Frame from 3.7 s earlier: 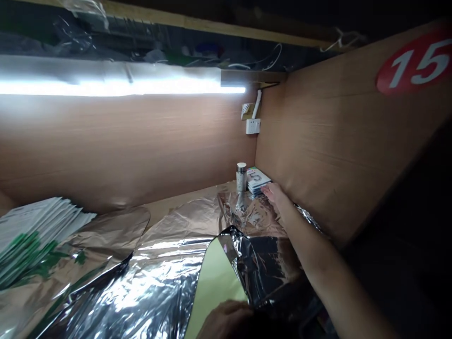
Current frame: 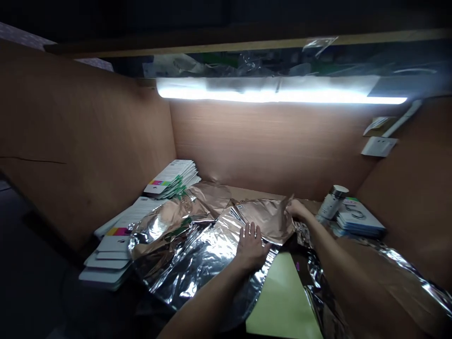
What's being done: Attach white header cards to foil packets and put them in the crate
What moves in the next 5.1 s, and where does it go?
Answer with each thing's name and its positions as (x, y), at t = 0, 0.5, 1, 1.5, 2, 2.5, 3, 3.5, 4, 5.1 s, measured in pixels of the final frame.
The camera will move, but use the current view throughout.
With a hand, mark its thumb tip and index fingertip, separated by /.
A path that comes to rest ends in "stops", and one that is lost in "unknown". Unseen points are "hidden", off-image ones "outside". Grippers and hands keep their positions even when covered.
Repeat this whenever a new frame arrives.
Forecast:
silver foil balloon: (215, 243) (220, 225) (245, 262) (231, 257) (225, 260) (233, 264) (238, 259) (233, 270) (242, 291) (239, 276)
left hand: (272, 243)/(259, 226) (207, 256)/(207, 231) (236, 336)/(247, 330) (225, 307)/(227, 307) (121, 261)/(137, 264) (176, 202)/(168, 205) (231, 271)/(241, 264) (172, 270)/(175, 273) (156, 316)/(161, 325) (154, 329)/(151, 335)
right hand: (279, 202)/(282, 200) (269, 133)/(264, 141) (346, 221)/(357, 238) (277, 270)/(271, 243) (263, 300)/(249, 296) (249, 331)/(229, 314) (244, 206)/(245, 208) (275, 246)/(278, 258) (286, 280)/(292, 286) outside/(247, 309)

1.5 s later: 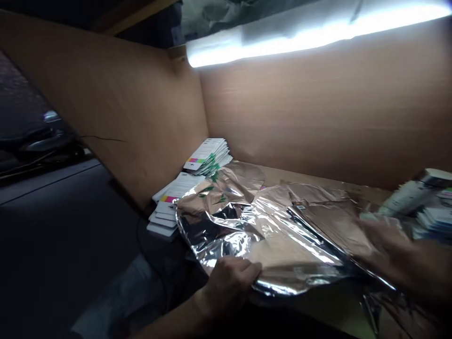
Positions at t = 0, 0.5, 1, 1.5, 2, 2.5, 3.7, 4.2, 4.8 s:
silver foil balloon: (265, 235) (259, 237) (267, 241) (273, 238) (266, 247) (275, 267) (273, 253) (308, 237) (311, 239)
left hand: (258, 278)/(260, 278) (169, 222)/(181, 226) (210, 177)/(203, 179) (265, 248)/(275, 243) (209, 236)/(212, 239) (199, 268)/(203, 275) (198, 277)/(196, 280) (279, 233)/(283, 216) (277, 272)/(285, 248)
right hand: (321, 258)/(315, 230) (300, 282)/(284, 275) (280, 301)/(261, 283) (281, 187)/(281, 188) (316, 232)/(319, 245) (329, 270)/(335, 277) (291, 329)/(280, 284) (331, 270)/(333, 279) (340, 284)/(348, 256)

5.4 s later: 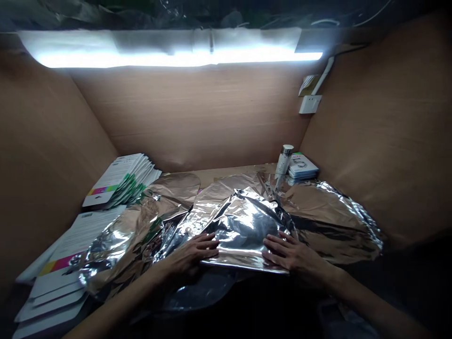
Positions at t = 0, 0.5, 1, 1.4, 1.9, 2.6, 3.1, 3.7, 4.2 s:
silver foil balloon: (246, 231) (243, 231) (242, 238) (235, 245) (222, 250) (215, 242) (220, 234) stops
left hand: (204, 266)/(222, 254) (204, 268)/(219, 256) (202, 268)/(215, 253) (197, 241)/(194, 235) (192, 233)/(197, 234) (220, 294)/(227, 262) (202, 265)/(198, 274) (200, 257)/(203, 231) (197, 234)/(190, 246)
right hand: (282, 272)/(262, 258) (277, 262)/(267, 256) (272, 265)/(264, 258) (251, 276)/(249, 275) outside/(231, 281) (243, 286)/(234, 283) (254, 250)/(256, 255) (244, 249)/(241, 250) unknown

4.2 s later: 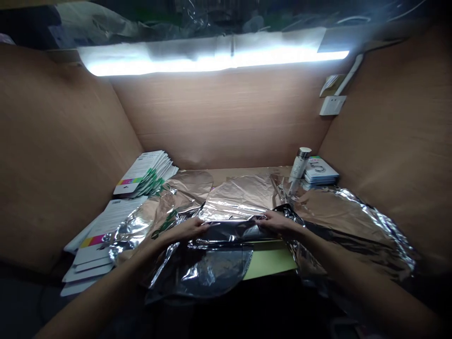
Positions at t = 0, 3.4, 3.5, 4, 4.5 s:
silver foil balloon: (227, 232) (219, 244) (227, 243) (270, 260) (268, 260)
white number 5 card packet: (106, 226) (194, 267) (209, 272) (226, 226) (229, 214)
left hand: (209, 229)/(202, 240) (162, 279)/(179, 277) (179, 274)/(213, 271) (206, 231)/(244, 226) (214, 224)/(235, 213)

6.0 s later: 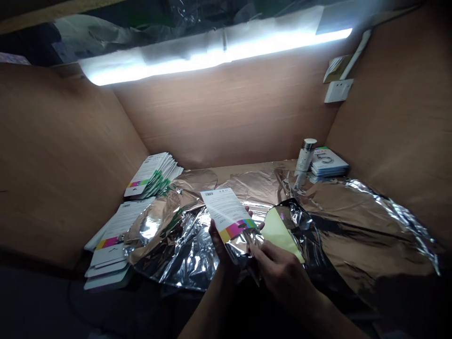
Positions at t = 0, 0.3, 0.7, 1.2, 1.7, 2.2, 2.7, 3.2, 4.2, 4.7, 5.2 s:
white number 5 card packet: (227, 215) (239, 218) (238, 245) (235, 246) (234, 246) (233, 243) (225, 218) (242, 221) (246, 216) (244, 216) (242, 216)
left hand: (217, 223)/(244, 210) (226, 222)/(250, 214) (245, 286)/(244, 245) (227, 288)/(232, 282) (227, 270)/(225, 282) (222, 259)/(227, 252) (223, 235)/(222, 224) (242, 241)/(243, 229) (250, 236)/(249, 224) stops
right hand: (257, 263)/(243, 250) (226, 261)/(237, 243) (255, 302)/(243, 265) (252, 283)/(250, 284) (247, 266)/(251, 272) (242, 282)/(234, 266) (289, 230)/(277, 230) (285, 245)/(273, 243) (275, 234)/(275, 237) (271, 233)/(272, 237) (263, 224)/(267, 230)

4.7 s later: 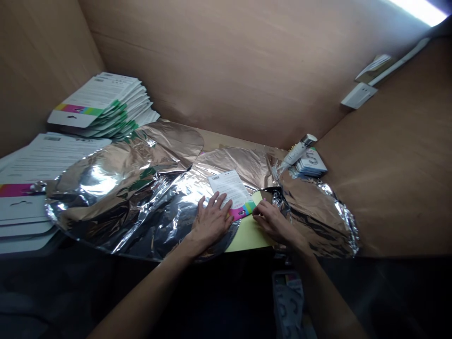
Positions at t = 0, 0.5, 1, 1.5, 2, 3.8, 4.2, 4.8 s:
white number 5 card packet: (232, 194) (231, 194) (231, 195) (326, 176) (316, 157) stops
silver foil balloon: (187, 188) (187, 188) (187, 188) (187, 188) (226, 186) (245, 189) (205, 179) (197, 191)
left hand: (232, 215)/(233, 203) (232, 215)/(233, 203) (237, 220)/(232, 201) (246, 228)/(245, 208) (300, 262)/(300, 259) unknown
right hand: (256, 216)/(256, 220) (251, 207)/(253, 213) (252, 194)/(254, 198) (332, 189)/(324, 194) (335, 165)/(329, 166) (360, 158)/(356, 143) (258, 173)/(258, 164) (265, 155)/(262, 156)

